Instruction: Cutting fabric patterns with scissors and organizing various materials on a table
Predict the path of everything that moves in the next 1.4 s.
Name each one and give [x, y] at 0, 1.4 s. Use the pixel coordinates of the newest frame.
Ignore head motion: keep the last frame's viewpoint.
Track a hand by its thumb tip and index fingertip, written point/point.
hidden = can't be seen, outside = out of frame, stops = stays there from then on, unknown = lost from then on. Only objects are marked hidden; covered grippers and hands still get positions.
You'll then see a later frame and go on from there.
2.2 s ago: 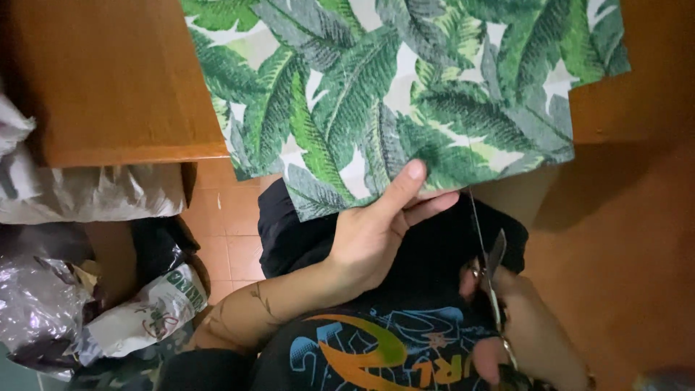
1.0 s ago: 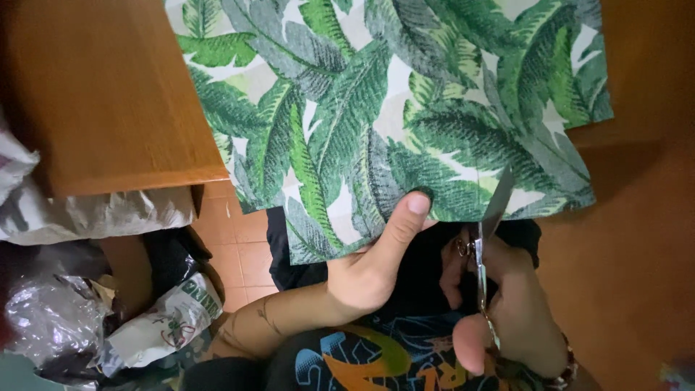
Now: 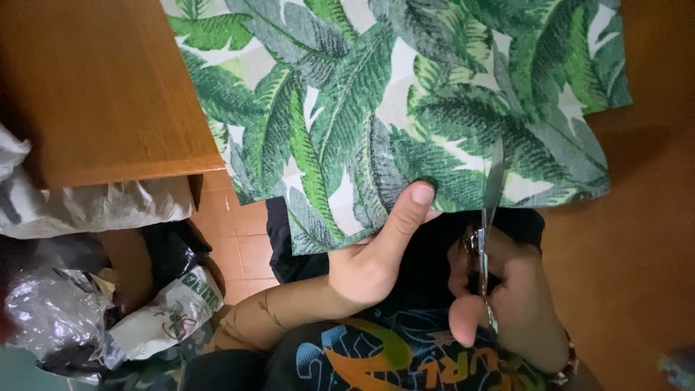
metal scissors: [483, 237] [474, 250]
large green leaf-print fabric: [400, 109] [392, 128]
left hand: [422, 195]/[431, 212] [390, 225]/[384, 239]
right hand: [455, 301]/[456, 272] [460, 269]/[468, 301]

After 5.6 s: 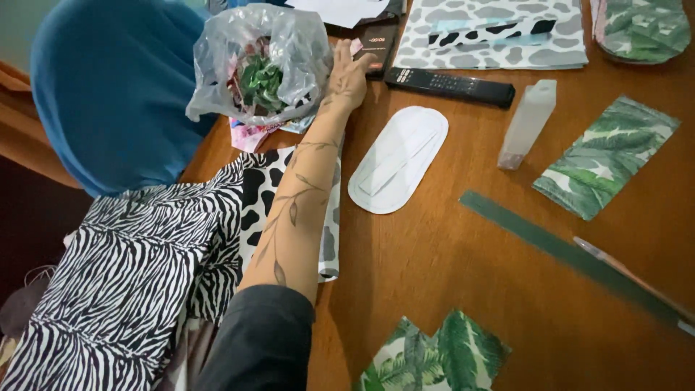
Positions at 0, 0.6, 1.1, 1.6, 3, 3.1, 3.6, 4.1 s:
large green leaf-print fabric: [434, 361] [434, 361] [434, 361] outside outside outside outside outside
left hand: [356, 74]/[375, 60] [339, 87]/[368, 63] outside/[289, 383] outside outside outside outside outside

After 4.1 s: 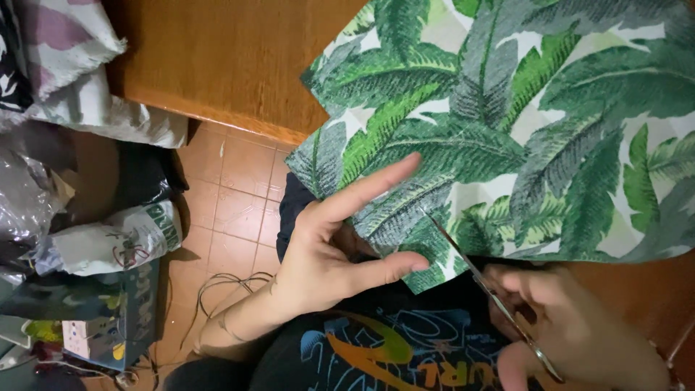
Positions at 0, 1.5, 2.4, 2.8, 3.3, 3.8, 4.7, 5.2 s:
metal scissors: [491, 293] [484, 294] [474, 288] [484, 286] [503, 292] [527, 272] [549, 157] [495, 175]
large green leaf-print fabric: [521, 130] [510, 141] [515, 140] [531, 134] [541, 135] [555, 109] [569, 93] [538, 104]
left hand: [422, 269]/[411, 165] [393, 247]/[385, 175] [392, 268]/[381, 181] [403, 276]/[403, 177] [428, 288]/[450, 173] [439, 267]/[474, 235] unknown
right hand: [487, 377]/[494, 323] [495, 375]/[493, 325] [481, 370]/[508, 339] [479, 362]/[520, 360] [497, 386]/[546, 355] [538, 334]/[577, 340] [524, 214]/[558, 228] [556, 199]/[595, 183]

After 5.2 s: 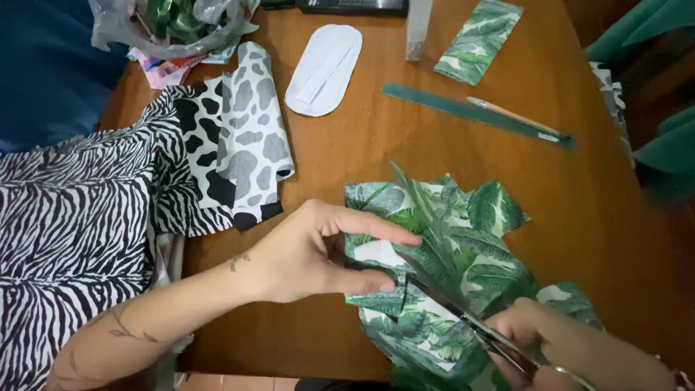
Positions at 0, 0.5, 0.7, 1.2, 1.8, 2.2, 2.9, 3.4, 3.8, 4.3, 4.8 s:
metal scissors: [478, 326] [492, 333] [486, 330] [504, 346] [493, 319] [498, 308] [499, 317] [491, 318] [488, 318] [487, 318] [479, 319]
left hand: [394, 289]/[420, 243] [388, 290]/[416, 244] [387, 298]/[418, 252] [384, 306]/[418, 268] [383, 289]/[416, 249] [374, 267]/[403, 241] [376, 282]/[406, 247] [375, 289]/[406, 253] [378, 290]/[409, 256] stops
right hand: [539, 334]/[558, 310] outside/[542, 378] outside/[538, 379] outside/[570, 352] outside/[558, 346] [518, 388]/[556, 352] outside/[561, 335] outside/[549, 331] outside/[546, 315] outside/[549, 325] outside/[530, 322]

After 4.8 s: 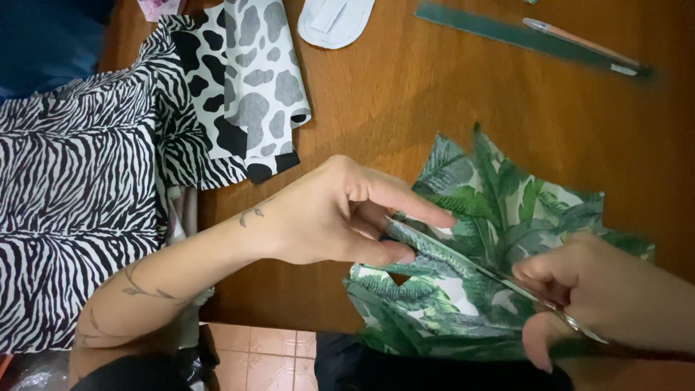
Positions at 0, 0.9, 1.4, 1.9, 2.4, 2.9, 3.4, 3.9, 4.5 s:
metal scissors: [513, 286] [677, 112] [656, 178] [664, 151] outside [650, 153] [675, 144] [687, 107] outside
large green leaf-print fabric: [489, 258] [463, 201] [463, 201] [463, 201] [461, 204] [465, 218] [490, 205] [602, 135] [602, 135]
rectangular leaf-print fabric strip: outside outside outside outside outside outside outside outside [556, 77]
left hand: [410, 265]/[450, 228] [315, 111]/[314, 99] unknown
right hand: [517, 359]/[573, 292] [652, 151]/[629, 143] [627, 175]/[599, 191] [615, 202]/[604, 196] [631, 197]/[626, 193] [596, 212]/[634, 207] [612, 189]/[662, 201] [642, 157]/[679, 169] outside

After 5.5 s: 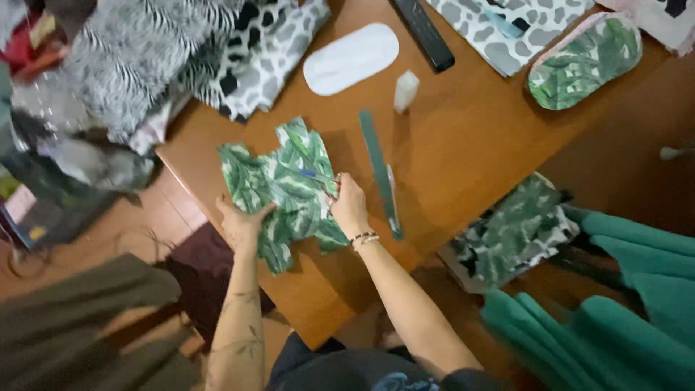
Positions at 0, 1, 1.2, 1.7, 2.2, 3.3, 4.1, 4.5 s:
metal scissors: [326, 185] [638, 213] outside outside [649, 21] [390, 253] [418, 145] [409, 81]
large green leaf-print fabric: [280, 195] [513, 148] [590, 28] outside outside stops
folded black-and-white cow-print fabric: [261, 60] [261, 60] [261, 60] [261, 60] [261, 60] [261, 60] [263, 64] [366, 167]
left hand: [275, 208]/[223, 197] [451, 130]/[431, 91] outside outside outside [311, 179]/[298, 170] [283, 117]/[284, 105] [298, 194]/[305, 183]
right hand: [326, 198]/[336, 183] [570, 202]/[599, 233] [650, 84]/[677, 104] outside [618, 20]/[625, 29] [395, 282]/[400, 276] [390, 171]/[386, 157] [343, 151]/[352, 128]

